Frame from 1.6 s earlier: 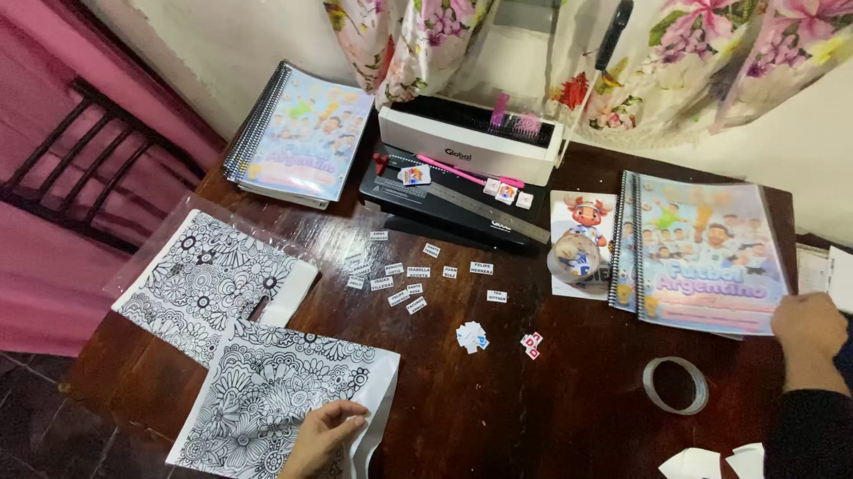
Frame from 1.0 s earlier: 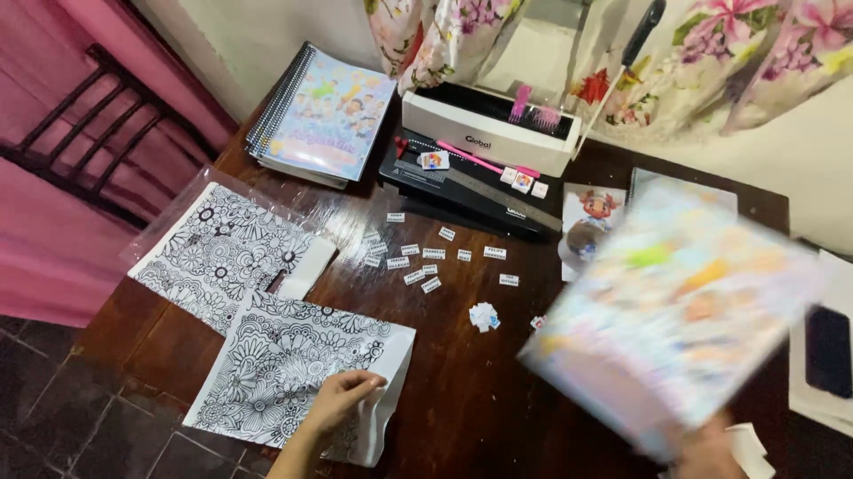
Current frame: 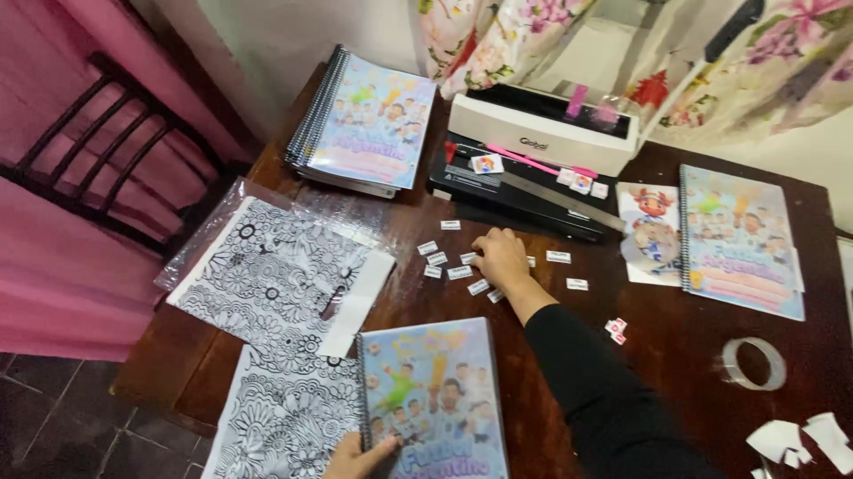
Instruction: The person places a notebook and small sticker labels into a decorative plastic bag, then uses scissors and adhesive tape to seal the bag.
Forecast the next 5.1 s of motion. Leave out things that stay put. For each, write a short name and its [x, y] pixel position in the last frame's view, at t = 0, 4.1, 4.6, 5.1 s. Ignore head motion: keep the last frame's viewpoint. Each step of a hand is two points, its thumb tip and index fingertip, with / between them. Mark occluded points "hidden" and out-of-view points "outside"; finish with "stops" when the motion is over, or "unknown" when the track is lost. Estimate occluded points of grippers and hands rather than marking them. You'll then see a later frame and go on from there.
spiral notebook with pastel football cover: [433, 412] hidden hidden [472, 408]
right hand: [472, 259]/[475, 249] [436, 190]/[435, 187] [446, 220]/[441, 215] [490, 375]/[480, 325]

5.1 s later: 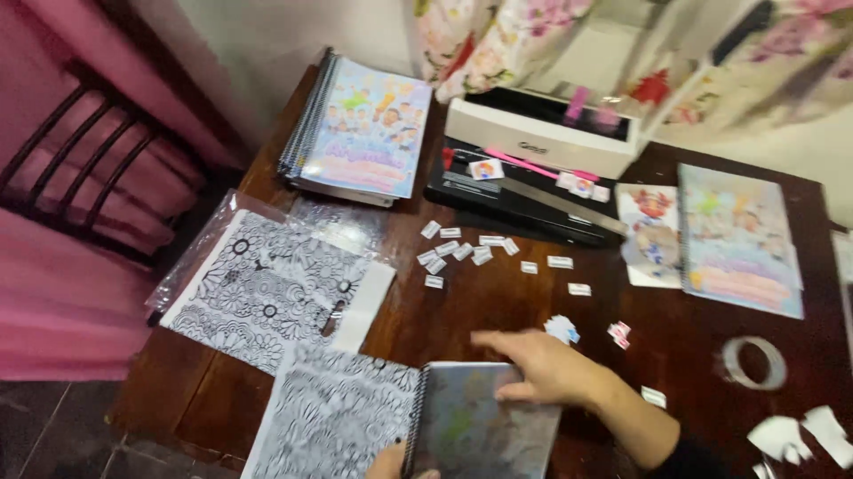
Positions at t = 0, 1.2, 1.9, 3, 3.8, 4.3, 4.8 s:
spiral notebook with pastel football cover: [482, 428] [615, 466] [606, 478] outside outside outside outside
black-and-white floral plastic bag: [336, 419] [403, 409] [404, 407] [411, 416] [457, 453] outside [458, 470]
right hand: [500, 393]/[488, 341] outside outside outside outside outside outside

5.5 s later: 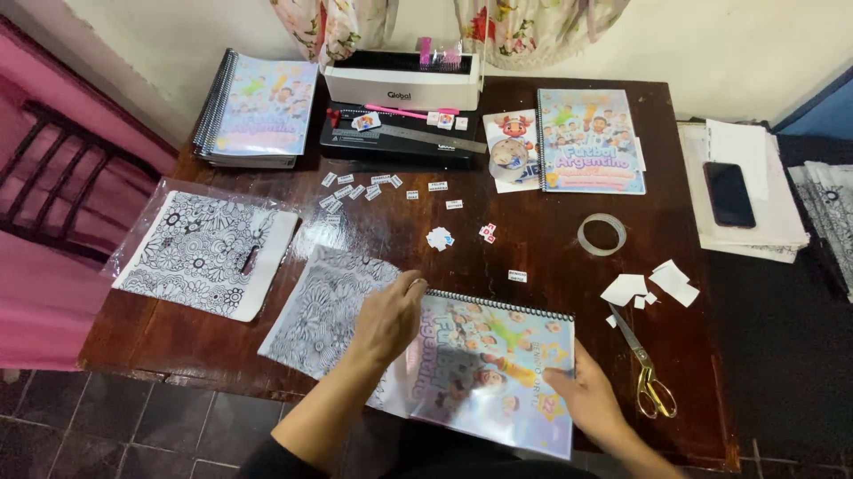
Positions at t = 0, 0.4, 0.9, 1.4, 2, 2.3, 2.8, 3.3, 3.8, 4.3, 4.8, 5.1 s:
spiral notebook with pastel football cover: [490, 373] [465, 366] [461, 380] [439, 391] [439, 365] [427, 366] [433, 366] [433, 366] [428, 384] [418, 374] [417, 362] [412, 370]
black-and-white floral plastic bag: [340, 326] [340, 294] [338, 359] [326, 361] [337, 309] [331, 325] [329, 335] [340, 332] [325, 355] [363, 327] [340, 322] [337, 331]
left hand: [413, 301]/[418, 292] [368, 362]/[360, 342] [418, 409]/[400, 395] [406, 318]/[407, 307] [366, 383]/[357, 344] [377, 408]/[357, 385] [381, 399]/[354, 400] [396, 391]/[397, 398] [405, 361]/[391, 308] [446, 343]/[449, 336] [392, 412]/[371, 416] [384, 407]/[381, 411]
right hand: [544, 376]/[542, 341] [519, 388]/[518, 359] [514, 394]/[511, 369] [502, 392]/[499, 366] [496, 386]/[496, 361] [490, 386]/[484, 370] [484, 394]/[480, 365] [490, 395]/[489, 367] [486, 394]/[485, 377] [482, 391]/[481, 376] [472, 387]/[472, 359] [463, 389]/[463, 362]

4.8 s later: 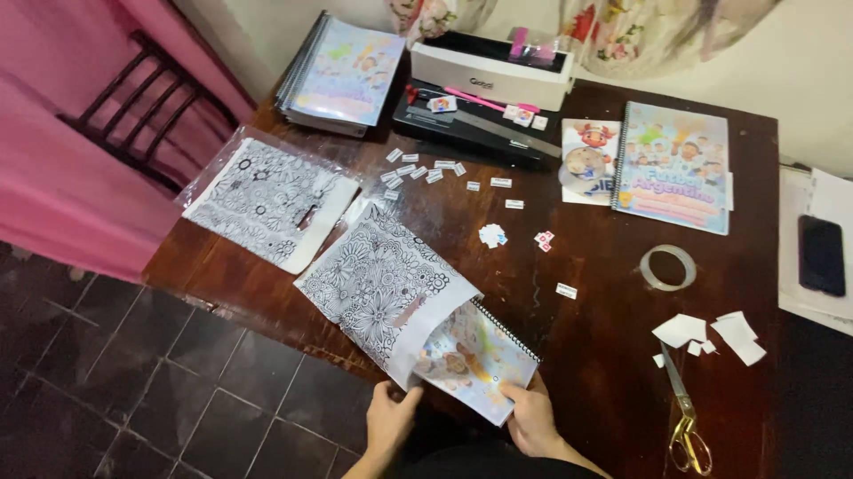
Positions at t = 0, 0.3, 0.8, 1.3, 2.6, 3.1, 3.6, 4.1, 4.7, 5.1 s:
spiral notebook with pastel football cover: [450, 346] [444, 352] [427, 348] [423, 347] [408, 316] [418, 315] [487, 336] [507, 345] [400, 349] [378, 248]
black-and-white floral plastic bag: [384, 290] [379, 297] [385, 321] [387, 307] [403, 313] [408, 309] [491, 350] [520, 368] [385, 362] [377, 262]
left hand: [417, 388]/[395, 386] [409, 381]/[405, 384] [433, 411]/[425, 409] [452, 401]/[423, 376] [448, 417]/[450, 397] [438, 281]/[467, 249] [436, 335]/[420, 338] [417, 361]/[416, 354] [362, 318]/[356, 307] [253, 260]/[245, 255]
right hand: [502, 384]/[505, 357] [492, 383]/[496, 358] [478, 379]/[485, 353] [475, 376]/[481, 348] [462, 345]/[449, 335] [478, 304]/[462, 283] [487, 312]/[481, 298] [504, 333]/[499, 314] [490, 361]/[475, 328] [493, 245]/[479, 233]

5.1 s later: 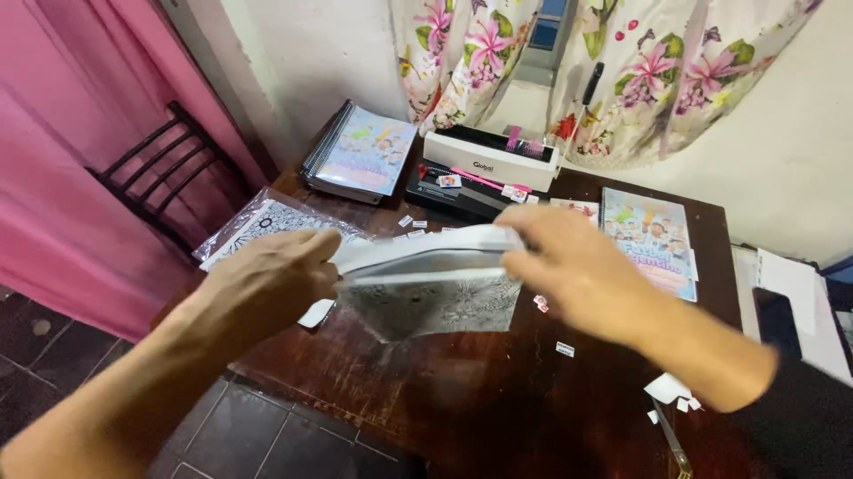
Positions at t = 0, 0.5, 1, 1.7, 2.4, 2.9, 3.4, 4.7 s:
spiral notebook with pastel football cover: [426, 282] [467, 298] [498, 359] [402, 392] [409, 353] stops
black-and-white floral plastic bag: [426, 293] [463, 315] [499, 367] [404, 383] [399, 385] [406, 346] stops
roll of clear adhesive tape: [650, 325] [650, 325] [650, 325] [650, 325] [650, 325] [634, 321] [642, 325] [613, 350]
left hand: [322, 289]/[317, 284] [377, 304]/[373, 295] [411, 396]/[387, 373] [372, 282]/[367, 279] [394, 280]/[394, 276] [555, 341]/[552, 323] [621, 339]/[610, 320] [552, 336]/[543, 337]
right hand: [526, 276]/[518, 266] [578, 285]/[583, 272] [595, 328]/[601, 315] [480, 365]/[486, 351] [498, 335]/[507, 328] [622, 337]/[622, 313] [633, 333]/[633, 331] [575, 345]/[586, 335]

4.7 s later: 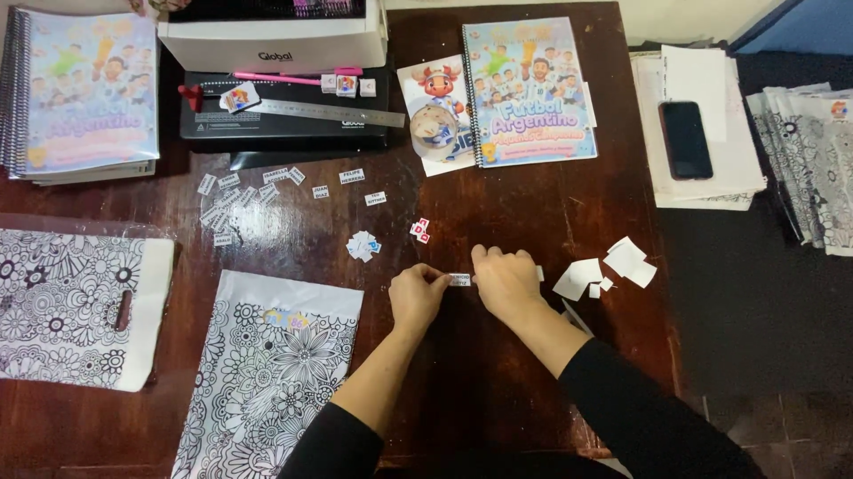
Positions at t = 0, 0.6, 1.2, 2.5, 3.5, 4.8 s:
small white name label: [458, 279] [456, 282] hidden [510, 380] [499, 403] hidden
roll of clear adhesive tape: [517, 274] hidden hidden [551, 283] [557, 315] [516, 250]
gold-handled scissors: [577, 319] [577, 319] [577, 319] [594, 352] [568, 416] [613, 385]
left hand: [448, 277]/[439, 279] [444, 282]/[434, 285] [501, 329]/[490, 272] [513, 383]/[543, 320] [500, 422]/[550, 364] [471, 321]/[491, 304]
right hand: [475, 278]/[486, 263] [481, 279]/[490, 263] [510, 335]/[514, 309] [610, 402]/[617, 388] [602, 477]/[621, 460] [532, 281]/[528, 276]

